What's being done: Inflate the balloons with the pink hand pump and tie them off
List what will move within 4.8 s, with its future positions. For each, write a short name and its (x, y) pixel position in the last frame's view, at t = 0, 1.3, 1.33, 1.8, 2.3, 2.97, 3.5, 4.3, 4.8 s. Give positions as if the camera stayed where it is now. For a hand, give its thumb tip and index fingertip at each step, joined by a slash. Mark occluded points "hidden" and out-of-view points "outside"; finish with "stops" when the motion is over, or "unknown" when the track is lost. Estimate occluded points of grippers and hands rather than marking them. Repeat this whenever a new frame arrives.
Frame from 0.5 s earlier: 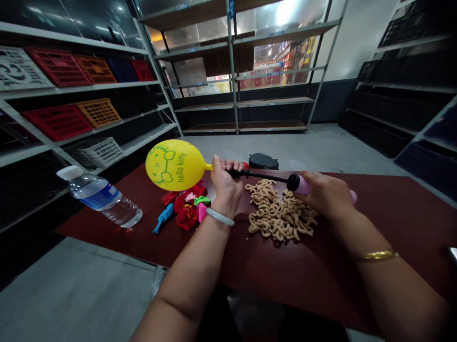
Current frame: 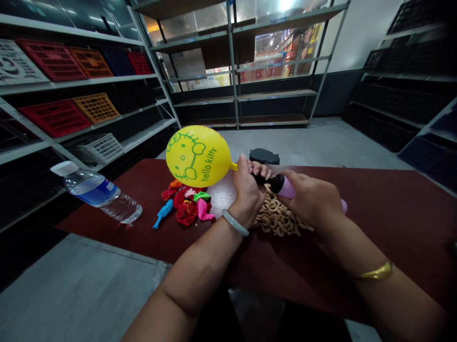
yellow Hello Kitty balloon: (199, 157) (193, 151) (188, 152) (193, 155) (196, 160) (203, 144) (172, 146) (198, 161) (168, 162)
pink hand pump: (294, 190) (303, 192) (304, 192) (303, 194) (294, 193) (296, 195) (303, 193) (295, 196) (308, 194)
left hand: (244, 153)/(252, 170) (229, 150)/(232, 166) (225, 150)/(227, 165) (236, 153)/(240, 169) (239, 151)/(243, 168) (242, 154)/(246, 171) (217, 147)/(221, 164) (249, 154)/(255, 175) (214, 149)/(216, 164)
right hand: (277, 192)/(283, 175) (289, 199)/(290, 189) (291, 200)/(291, 190) (290, 199)/(295, 189) (278, 198)/(282, 187) (284, 200)/(287, 192) (292, 203)/(288, 194) (281, 198)/(283, 188) (300, 203)/(297, 195)

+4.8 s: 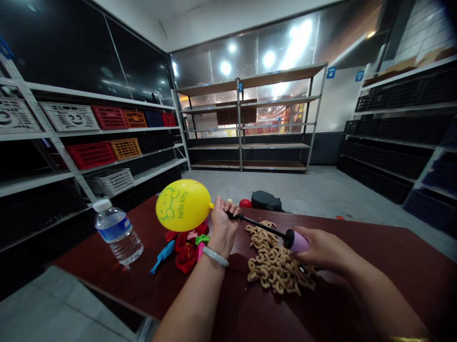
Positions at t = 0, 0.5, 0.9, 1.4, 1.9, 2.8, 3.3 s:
yellow Hello Kitty balloon: (184, 205) (221, 201) (196, 205) (199, 212) (204, 206) (213, 204) (185, 205)
pink hand pump: (305, 245) (294, 247) (299, 245) (300, 246) (301, 250) (292, 246) (306, 245)
left hand: (222, 196)/(223, 209) (247, 206)/(252, 222) (232, 198)/(235, 213) (239, 201)/(242, 216) (240, 200)/(244, 216) (251, 204)/(257, 222) (221, 194)/(223, 208)
right hand: (299, 254)/(295, 245) (285, 251)/(286, 240) (290, 254)/(287, 244) (289, 251)/(288, 237) (289, 259)/(285, 250) (281, 248)/(283, 241) (299, 256)/(296, 245)

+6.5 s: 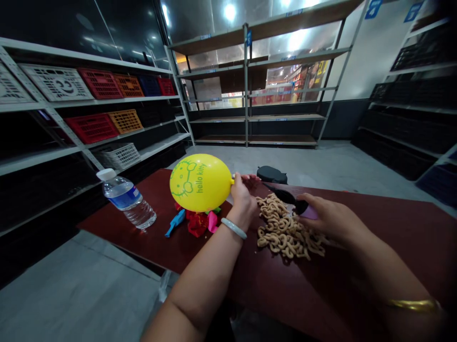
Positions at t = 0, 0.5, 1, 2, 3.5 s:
yellow Hello Kitty balloon: (201, 183) (233, 156) (324, 150) (337, 147) (245, 157)
pink hand pump: (319, 215) (394, 229) (405, 243) stops
left hand: (240, 174)/(248, 180) (268, 175)/(267, 193) (306, 207)/(300, 206) (317, 208)/(312, 210) (267, 172)/(266, 176)
right hand: (298, 215)/(297, 198) (346, 206)/(361, 210) (293, 198)/(296, 183) (311, 192)/(307, 195) (302, 173)/(304, 178)

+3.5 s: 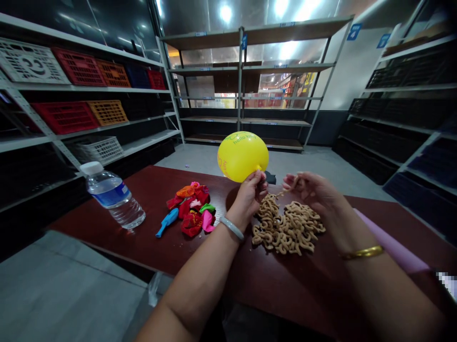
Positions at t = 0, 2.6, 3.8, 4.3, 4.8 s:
yellow Hello Kitty balloon: (243, 157) (337, 126) (285, 167) (282, 164) (290, 164)
left hand: (264, 172)/(262, 176) (286, 183)/(281, 185) (288, 185)/(290, 190) (289, 183)/(288, 195) (292, 186)/(294, 192)
right hand: (295, 173)/(297, 178) (287, 183)/(285, 188) (288, 185)/(289, 188) (290, 184)/(289, 186) (294, 184)/(293, 187)

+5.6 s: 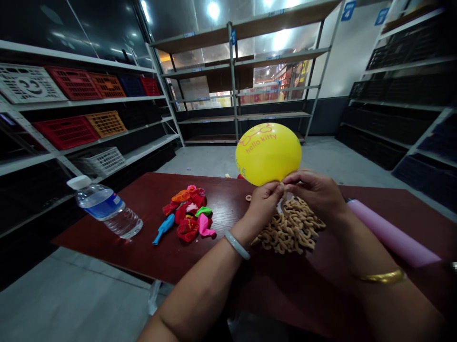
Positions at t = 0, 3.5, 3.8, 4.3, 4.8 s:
pink hand pump: (386, 231) (386, 231) (386, 231) (386, 231) (333, 211)
green balloon: (204, 211) (221, 174) (256, 168) (266, 189) (224, 180)
left hand: (288, 185)/(285, 196) (232, 168)/(232, 159) (260, 171)/(271, 177) (271, 180)/(274, 184) (237, 172)/(238, 169)
right hand: (284, 186)/(284, 184) (238, 173)/(244, 173) (265, 163)/(271, 163) (311, 172)/(310, 171) unknown

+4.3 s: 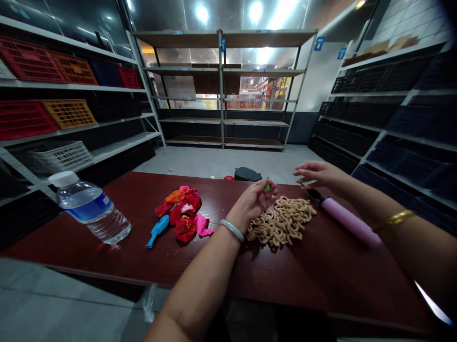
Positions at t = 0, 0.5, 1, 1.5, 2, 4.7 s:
pink hand pump: (344, 217) (318, 206) (286, 193) (294, 195) (296, 197) (286, 206)
green balloon: (268, 187) (228, 179) (224, 182) (239, 179) (242, 183) (221, 178)
left hand: (267, 180)/(271, 184) (234, 173)/(236, 170) (230, 173)/(235, 173) (245, 175)/(248, 176) (258, 177)/(257, 178) (243, 174)/(251, 191)

